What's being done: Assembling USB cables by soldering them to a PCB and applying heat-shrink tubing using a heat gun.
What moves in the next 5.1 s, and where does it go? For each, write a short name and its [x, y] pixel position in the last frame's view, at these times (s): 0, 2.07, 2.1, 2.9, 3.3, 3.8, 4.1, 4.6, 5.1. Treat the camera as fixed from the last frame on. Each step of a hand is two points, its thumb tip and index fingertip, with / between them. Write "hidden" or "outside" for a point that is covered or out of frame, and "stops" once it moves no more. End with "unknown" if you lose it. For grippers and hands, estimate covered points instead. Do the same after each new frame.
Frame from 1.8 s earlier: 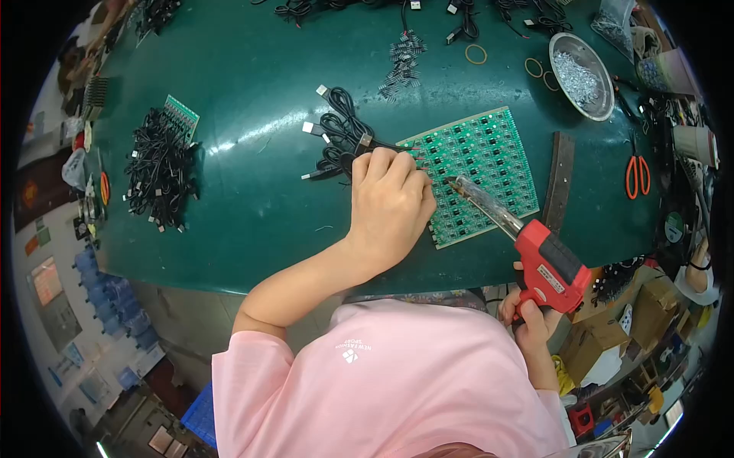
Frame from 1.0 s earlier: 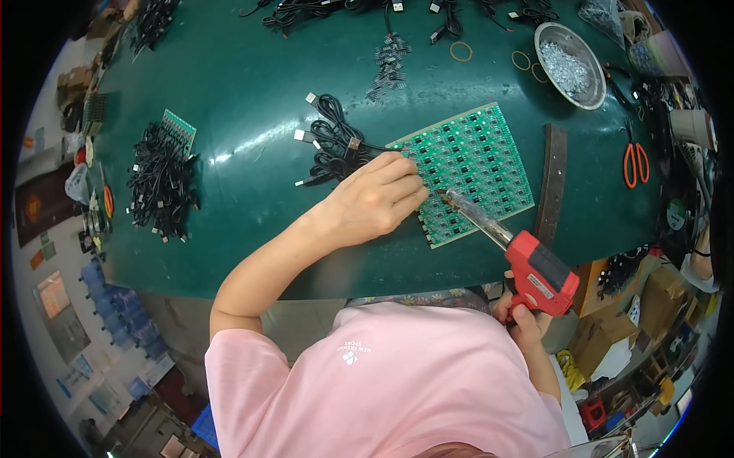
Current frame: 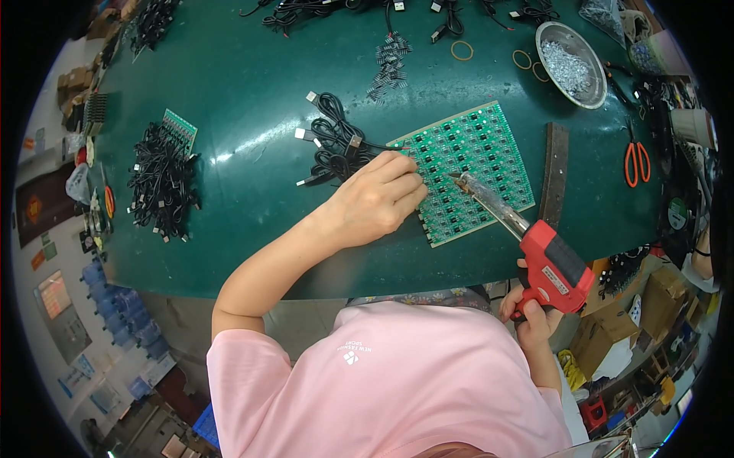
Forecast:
red soldering gun: [554, 264] [658, 167] [659, 172] [656, 205] [551, 163] [544, 172] [538, 160] [538, 178] [577, 250]
coiled black USB cable: hidden hidden hidden outside hidden hidden hidden hidden [337, 201]
left hand: [411, 205]/[422, 189] [417, 199]/[420, 190] [417, 198]/[419, 189] outside [449, 202]/[450, 199] [459, 207]/[451, 199] [455, 225]/[457, 217] [436, 238]/[438, 225] [424, 196]/[422, 190]
right hand: [524, 303]/[524, 264] [636, 183]/[626, 168] [636, 190]/[627, 170] [628, 225]/[623, 193] [483, 217]/[512, 172] [477, 212]/[488, 192] [480, 218]/[491, 202] [474, 227]/[486, 206] [557, 285]/[550, 250]

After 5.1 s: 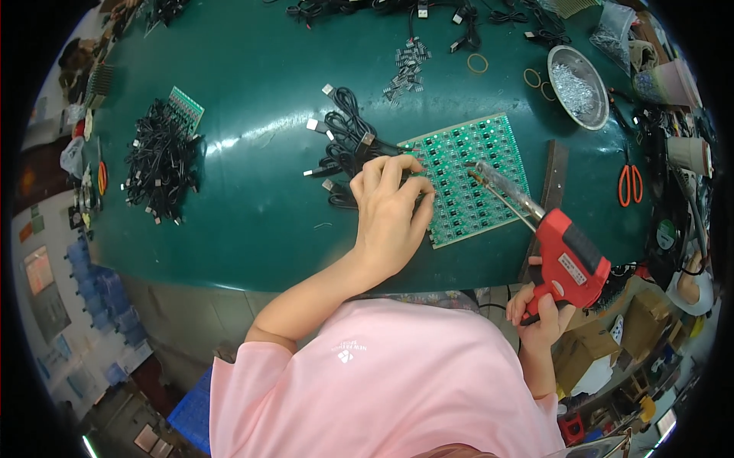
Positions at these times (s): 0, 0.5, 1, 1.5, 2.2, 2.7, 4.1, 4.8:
red soldering gun: [570, 259] [544, 267] [541, 267] [551, 268] [541, 268] [546, 266] [545, 265] [557, 230]
green circuit board panel: [470, 177] [470, 177] [468, 183] [468, 187] [467, 186] [467, 186] [464, 164] [463, 170]
coiled black USB cable: [342, 195] [344, 195] [346, 193] [346, 194] [341, 194] [341, 194] [333, 181] [333, 183]
left hand: [428, 198]/[426, 191] [426, 198]/[426, 191] [425, 200]/[424, 193] [423, 200]/[424, 193] [421, 201]/[421, 194] [422, 200]/[423, 191] [419, 184]/[423, 177] [418, 189]/[424, 182]
right hand: [550, 291]/[544, 258] [525, 304]/[521, 272] [516, 305]/[518, 276] [528, 305]/[532, 272] [523, 304]/[523, 272] [522, 304]/[527, 272] [523, 299]/[526, 262] [528, 258]/[532, 220]

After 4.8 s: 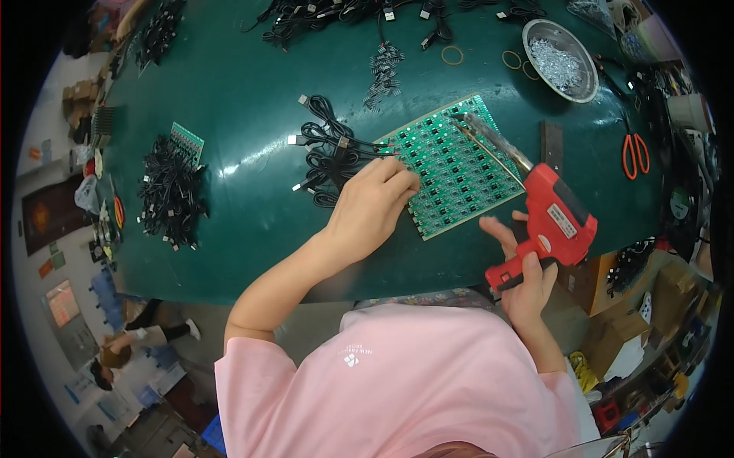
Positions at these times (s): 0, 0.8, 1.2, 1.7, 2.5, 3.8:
red soldering gun: [557, 215] [544, 259] [540, 257] [538, 261] [636, 193] [583, 250]
right hand: [530, 248]/[531, 208] [526, 292]/[518, 260] [520, 291]/[513, 264] [516, 296]/[513, 264] [610, 215]/[604, 188] [535, 287]/[544, 249]

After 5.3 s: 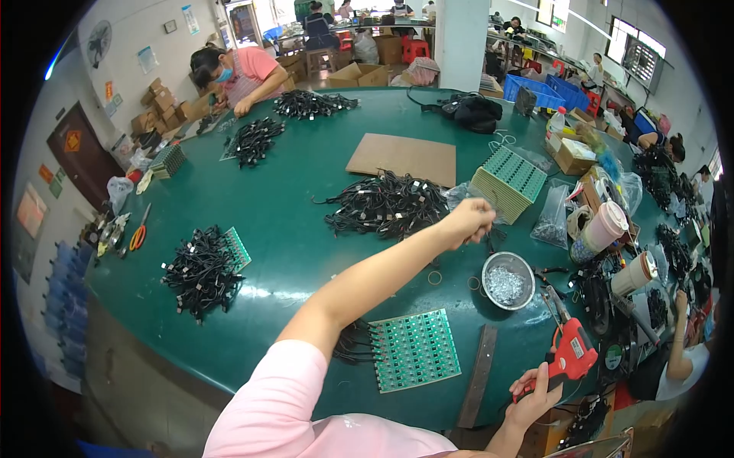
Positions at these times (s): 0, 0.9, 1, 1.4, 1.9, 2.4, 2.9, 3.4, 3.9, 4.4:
red soldering gun: [572, 349] [445, 318] [451, 315] [448, 323] [419, 335] [401, 341] [418, 339] [448, 356] [483, 417] [472, 414]
coiled black USB cable: [491, 237] [370, 381] [372, 371] [367, 383] [349, 392] [349, 382] [369, 376] [322, 338] [322, 350] [324, 351]
left hand: [495, 214]/[491, 219] [370, 384]/[376, 379] [368, 373]/[380, 368] [358, 383]/[375, 382] [344, 389]/[355, 393] [359, 389]/[364, 379] [371, 377]/[374, 374] [334, 356]/[337, 348] [380, 369]/[380, 365] [380, 366]/[380, 363]
right hand: [546, 362]/[554, 348] [401, 357]/[422, 330] [404, 352]/[427, 327] [406, 362]/[427, 333] [385, 383]/[399, 355] [372, 386]/[387, 362] [381, 373]/[390, 366] [404, 377]/[405, 372] [464, 442]/[462, 424] [455, 436]/[455, 422]

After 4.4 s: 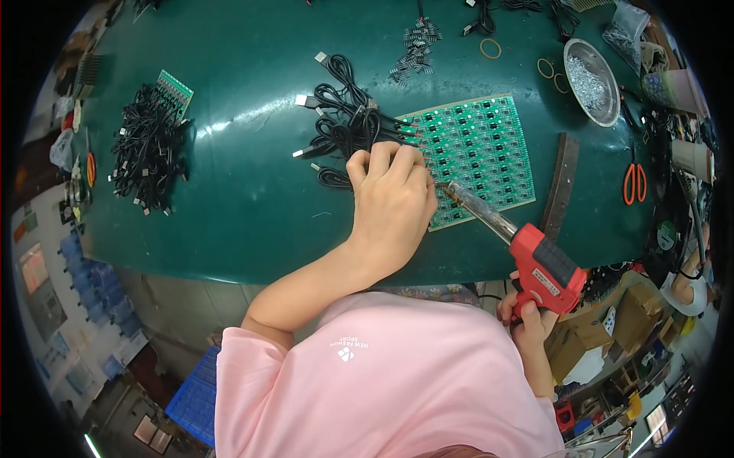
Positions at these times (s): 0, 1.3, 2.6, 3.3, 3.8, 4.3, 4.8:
red soldering gun: [546, 267] [568, 242] [541, 289] [530, 282] [549, 279] [599, 254] [608, 267]
left hand: [423, 186]/[425, 183] [420, 191]/[430, 178] [419, 204]/[433, 189] [420, 205]/[435, 190] [417, 201]/[434, 187] [436, 163]/[440, 159] outside
right hand: [529, 302]/[521, 269] [547, 273]/[531, 234] [524, 317]/[510, 283] [511, 313]/[501, 282] [526, 311]/[519, 272] [577, 275]/[576, 238] [585, 278]/[586, 248]

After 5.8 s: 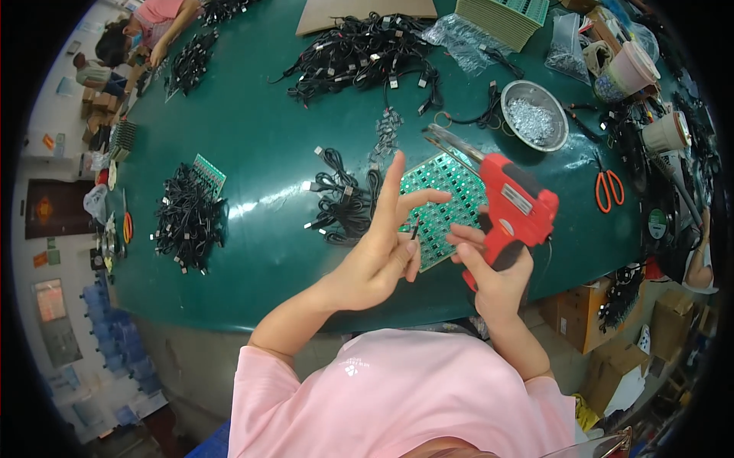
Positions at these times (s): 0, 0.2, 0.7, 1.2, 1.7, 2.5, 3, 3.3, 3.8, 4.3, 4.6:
red soldering gun: [517, 200] [487, 192] [505, 207] [500, 214] [554, 271] [530, 291] [539, 290] [536, 290] [539, 303] [533, 302] [532, 301]
coiled black USB cable: [413, 234] [427, 257] [431, 263] [428, 266] [363, 219] [367, 215] [368, 215] [367, 214] [362, 219] stops
left hand: [404, 242]/[394, 153] [410, 264]/[401, 191] [424, 271]/[428, 249] [424, 271]/[422, 263] [415, 253]/[412, 247] [417, 246]/[413, 246] [417, 247]/[414, 246] [416, 247]/[414, 246] [414, 255]/[423, 242] stops
right hand: [468, 241]/[483, 210] [439, 247]/[454, 208] [444, 260]/[465, 221] [438, 265]/[459, 226] [533, 302]/[535, 275] [510, 324]/[508, 304] [516, 328]/[516, 299] [516, 325]/[515, 296] [516, 337]/[517, 309] [511, 333]/[512, 310] [510, 332]/[511, 313]

